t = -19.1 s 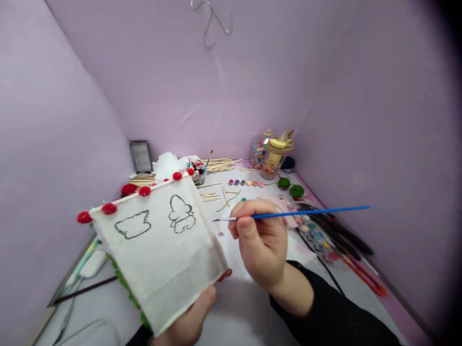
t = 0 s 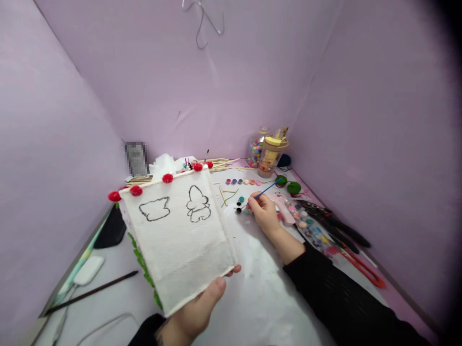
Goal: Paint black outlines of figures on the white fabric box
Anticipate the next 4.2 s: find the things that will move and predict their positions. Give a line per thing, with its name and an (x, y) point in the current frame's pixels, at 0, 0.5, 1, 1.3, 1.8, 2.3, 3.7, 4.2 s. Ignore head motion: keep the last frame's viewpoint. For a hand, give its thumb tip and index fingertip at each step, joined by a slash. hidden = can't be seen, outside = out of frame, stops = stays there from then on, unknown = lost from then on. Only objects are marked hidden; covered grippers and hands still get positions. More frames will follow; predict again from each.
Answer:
white fabric box with red flowers: (179, 240) (177, 239) (170, 238) (171, 238) (173, 238) (176, 238) (183, 247) (184, 248)
thin blue paintbrush: (261, 194) (260, 193) (256, 192) (252, 193) (250, 193) (249, 195) (268, 188) (261, 187)
left hand: (221, 277)/(233, 270) (221, 278)/(230, 271) (215, 277)/(227, 270) (221, 279)/(229, 272) (222, 276)/(230, 270) (223, 276)/(231, 272) (217, 277)/(220, 260) (217, 281)/(211, 250)
right hand: (246, 196)/(249, 200) (246, 195)/(249, 200) (243, 196)/(246, 202) (241, 199)/(243, 205) (239, 201)/(241, 205) (238, 203)/(240, 206) (209, 190)/(212, 196) (214, 192)/(213, 193)

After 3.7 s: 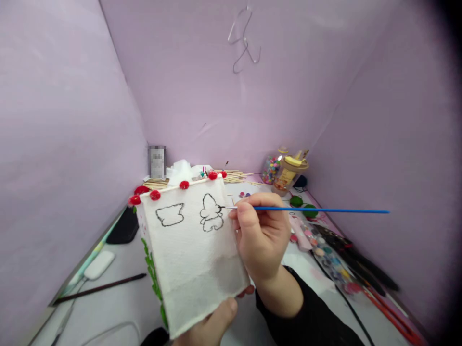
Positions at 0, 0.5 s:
thin blue paintbrush: (303, 210) (293, 207)
left hand: (226, 294)/(230, 277) (227, 299)/(221, 264)

